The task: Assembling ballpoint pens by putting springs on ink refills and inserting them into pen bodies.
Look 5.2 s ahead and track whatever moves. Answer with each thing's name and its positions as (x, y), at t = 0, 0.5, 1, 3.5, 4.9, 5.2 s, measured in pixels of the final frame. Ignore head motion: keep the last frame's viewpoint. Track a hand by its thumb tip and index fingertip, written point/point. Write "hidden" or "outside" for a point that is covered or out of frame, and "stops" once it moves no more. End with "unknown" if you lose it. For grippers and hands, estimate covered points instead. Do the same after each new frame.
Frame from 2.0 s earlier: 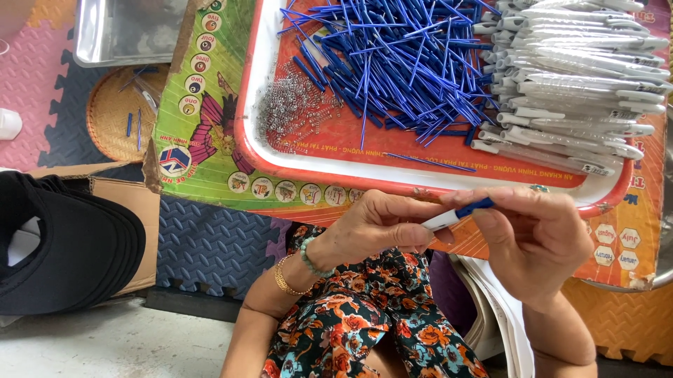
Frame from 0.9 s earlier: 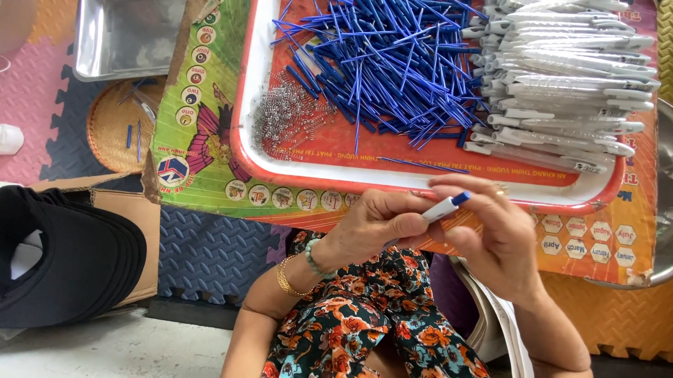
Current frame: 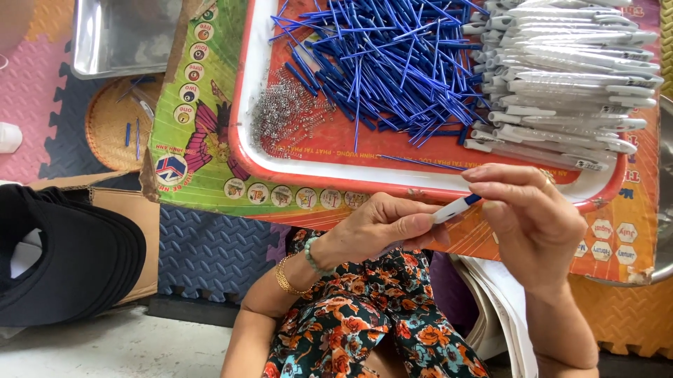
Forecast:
left hand: (429, 222)/(458, 212) (424, 216)/(451, 212) (424, 219)/(446, 222) (356, 112)/(353, 128) (299, 201)/(301, 184) (299, 200)/(288, 169)
right hand: (487, 202)/(476, 191) (482, 198)/(472, 183) (471, 198)/(464, 196) (608, 138)/(607, 136) (371, 147)/(373, 138) (381, 141)/(381, 136)

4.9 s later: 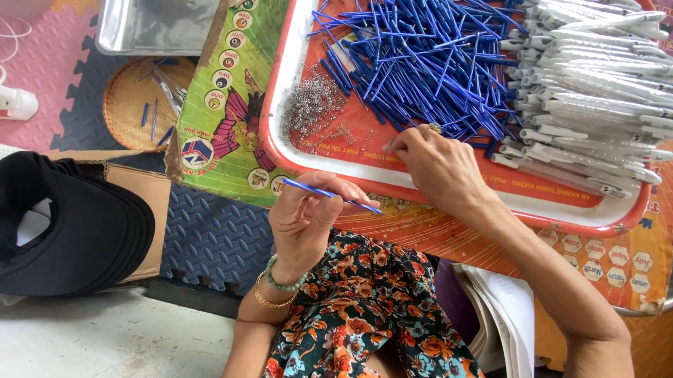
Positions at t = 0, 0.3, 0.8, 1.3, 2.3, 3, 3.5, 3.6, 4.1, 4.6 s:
thin blue ink refill: (332, 195) (333, 191) (332, 186) (367, 181) (401, 190) (413, 183) (415, 174) (409, 167) (384, 153) (373, 156)
small metal spring: hidden hidden hidden (424, 214) (430, 216) (443, 209) (446, 202) (442, 196) (432, 180) (427, 180)
white and clear pen barrel: (559, 176) (559, 176) (559, 176) (559, 176) (559, 176) (567, 175) (549, 190) (547, 192) (544, 205) (499, 192)
left hand: (338, 200)/(343, 184) (336, 199)/(331, 168) (338, 192)/(332, 159) (367, 183)/(360, 144) (411, 197)/(422, 167) (413, 188)/(423, 163) (411, 178)/(422, 151) (408, 172)/(418, 145) (380, 156)/(380, 126) (370, 159)/(370, 133)
right hand: (399, 153)/(401, 145) (411, 149)/(410, 144) (414, 146)/(410, 142) (429, 218)/(426, 211) (431, 223)/(435, 214) (524, 190)/(539, 167) (522, 181)/(516, 164) (515, 180)/(517, 168) (650, 219)/(640, 208) (565, 197)/(553, 194)

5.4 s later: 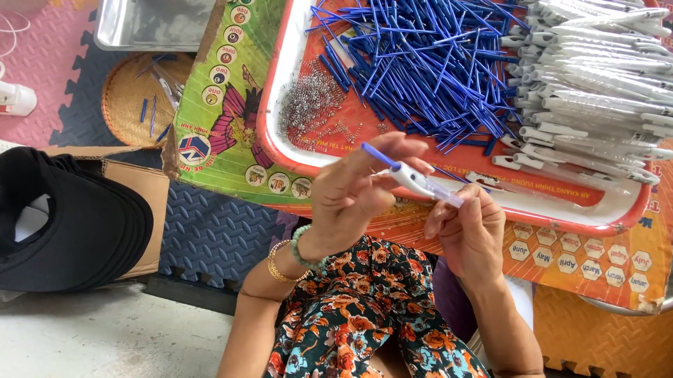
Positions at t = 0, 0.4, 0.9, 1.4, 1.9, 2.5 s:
white and clear pen barrel: (431, 188) (361, 175) (362, 173) (400, 179) (434, 197) (439, 201)
dark blue pen plunger: hidden hidden hidden (478, 122) (495, 165) (477, 183)
left hand: (393, 193)/(399, 141) (366, 181)/(372, 133) (370, 177)/(382, 132) (403, 181)/(422, 148) (430, 196)/(455, 166) (435, 202)/(466, 177)
right hand: (471, 201)/(453, 209) (449, 175)/(447, 163) (427, 119)/(423, 127) (493, 111)/(500, 97) (516, 149)/(529, 140) (520, 153)/(514, 148)

